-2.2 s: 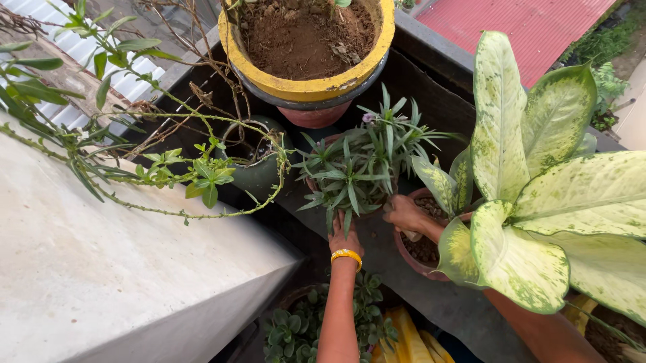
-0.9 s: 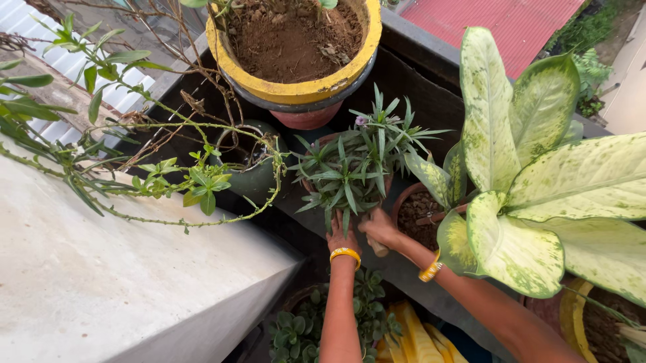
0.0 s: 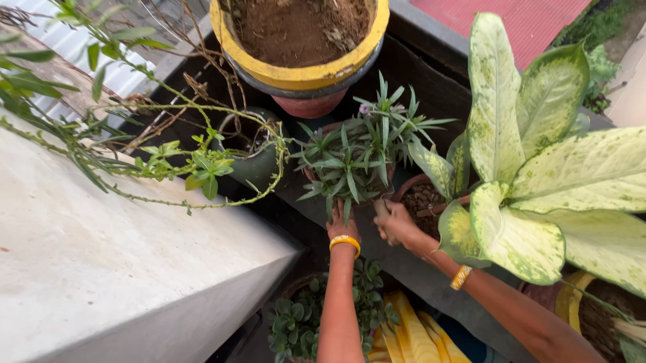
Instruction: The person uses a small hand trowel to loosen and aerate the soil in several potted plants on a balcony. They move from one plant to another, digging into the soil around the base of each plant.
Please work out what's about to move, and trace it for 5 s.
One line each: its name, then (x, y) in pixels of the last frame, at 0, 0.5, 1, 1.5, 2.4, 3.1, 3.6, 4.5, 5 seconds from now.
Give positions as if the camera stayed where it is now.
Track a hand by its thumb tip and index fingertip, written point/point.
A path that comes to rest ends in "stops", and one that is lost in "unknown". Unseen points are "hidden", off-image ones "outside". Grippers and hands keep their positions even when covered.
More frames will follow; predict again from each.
small hand trowel with wooden handle: (381, 206) (378, 202) (386, 196) (402, 172) (378, 183) (372, 179) (364, 182) (364, 171) (367, 176)
left hand: (353, 233)/(348, 200) (352, 233)/(347, 198) (362, 230)/(347, 195) (367, 163)/(339, 156) (355, 217)/(343, 207) (368, 217)/(354, 203) (363, 223)/(352, 212) (366, 228)/(355, 217) (368, 227)/(356, 214)
right hand: (375, 216)/(377, 207) (372, 215)/(375, 216) (381, 204)/(386, 205) (419, 193)/(401, 174) (390, 195)/(379, 186) (379, 190)/(377, 187) (378, 188)/(376, 185) (382, 178)/(382, 174) (365, 183)/(370, 178)

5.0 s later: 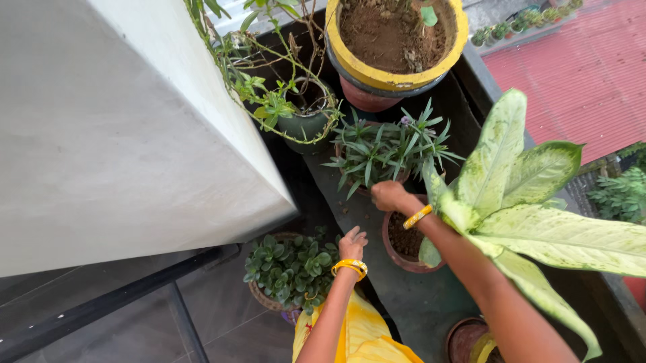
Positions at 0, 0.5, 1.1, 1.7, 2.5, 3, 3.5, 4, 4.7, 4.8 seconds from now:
small hand trowel with wooden handle: (381, 191) (382, 195) (370, 197) (381, 192) (395, 186) (390, 196) (393, 197) (401, 193) (397, 209) (399, 205)
left hand: (363, 233)/(357, 220) (365, 238)/(359, 226) (366, 238)/(360, 226) (374, 237)/(368, 226) (368, 242)/(362, 232) (370, 246)/(364, 233) (367, 253)/(363, 242) (372, 246)/(366, 235) (373, 251)/(369, 239) (371, 245)/(367, 232)
right hand: (376, 197)/(382, 195) (383, 206)/(387, 203) (370, 207)/(376, 202) (389, 206)/(388, 201) (399, 198)/(403, 199) (389, 218)/(388, 218) (402, 209)/(402, 206) (402, 202)/(402, 195) (392, 212)/(395, 203) (391, 208)/(397, 198)

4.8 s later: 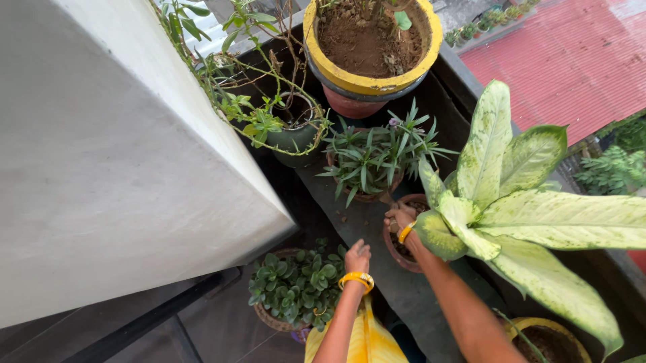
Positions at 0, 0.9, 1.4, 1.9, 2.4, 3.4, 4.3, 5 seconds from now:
small hand trowel with wooden handle: (391, 204) (397, 193) (404, 199) (400, 190) (404, 174) (377, 207) outside outside
left hand: (368, 249)/(362, 236) (353, 234)/(347, 218) (361, 214)/(360, 191) (360, 218)/(363, 190) (355, 213)/(362, 189) (354, 231)/(344, 203) outside/(260, 358) outside
right hand: (383, 208)/(387, 197) (392, 207)/(396, 188) (406, 194)/(398, 199) (395, 204)/(400, 179) (397, 182)/(402, 168) (371, 218)/(385, 202) outside/(242, 343) outside

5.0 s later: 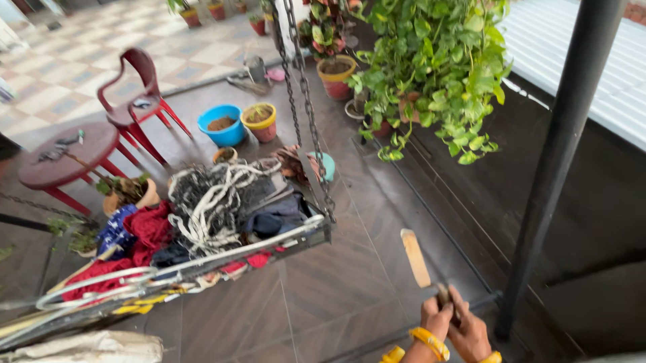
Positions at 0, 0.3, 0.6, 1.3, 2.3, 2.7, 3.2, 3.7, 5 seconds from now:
small hand trowel with wooden handle: (426, 280) (446, 280) (481, 290) (570, 347) outside outside outside outside outside
left hand: (451, 302)/(454, 301) (481, 308)/(477, 305) (517, 317)/(514, 316) outside outside outside outside outside outside
right hand: (443, 320)/(454, 288) (471, 323)/(477, 289) (505, 327)/(504, 296) outside/(581, 361) outside outside outside outside outside

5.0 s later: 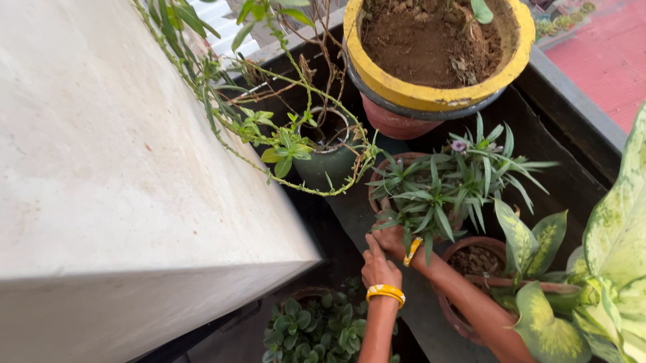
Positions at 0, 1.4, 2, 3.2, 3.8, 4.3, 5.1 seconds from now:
small hand trowel with wooden handle: (383, 214) (366, 197) (370, 196) hidden hidden hidden (382, 220)
left hand: (388, 262)/(366, 235) (363, 228)/(361, 203) (359, 224)/(362, 190) (360, 198)/(363, 191) (352, 234)/(352, 197) (361, 237)/(357, 197) (379, 256)/(363, 224)
right hand: (375, 240)/(375, 234) (355, 215)/(361, 213) (357, 209)/(361, 206) (370, 226)/(374, 221) (381, 230)/(384, 223) (387, 226)/(389, 217) (386, 237)/(384, 226)

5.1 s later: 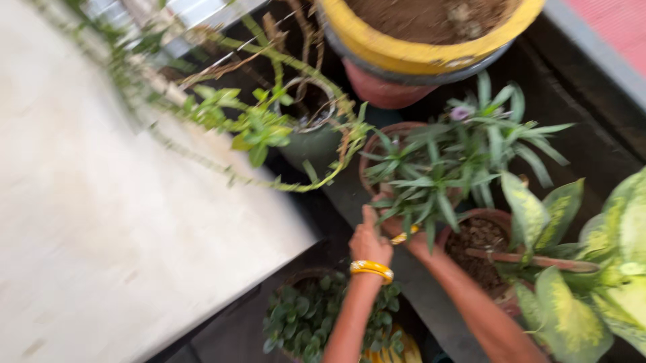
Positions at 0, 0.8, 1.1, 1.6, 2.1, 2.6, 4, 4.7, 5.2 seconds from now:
small hand trowel with wooden handle: (385, 198) (414, 208) (399, 204) (409, 205) (390, 197) (387, 209) (426, 258) (426, 230) (421, 240)
left hand: (381, 238)/(364, 204) (419, 246)/(392, 208) (420, 249)/(384, 218) (441, 254)/(402, 226) (397, 237)/(376, 202) (397, 253)/(372, 214) (405, 241)/(418, 214) (389, 219)/(407, 207) (372, 213)/(394, 198)
right hand: (389, 215)/(387, 203) (400, 217)/(391, 203) (405, 223)/(395, 210) (411, 231)/(400, 219) (385, 211)/(381, 196) (393, 224)/(392, 209) (463, 285)/(442, 283) (439, 244)/(427, 241) (417, 242)/(415, 234)

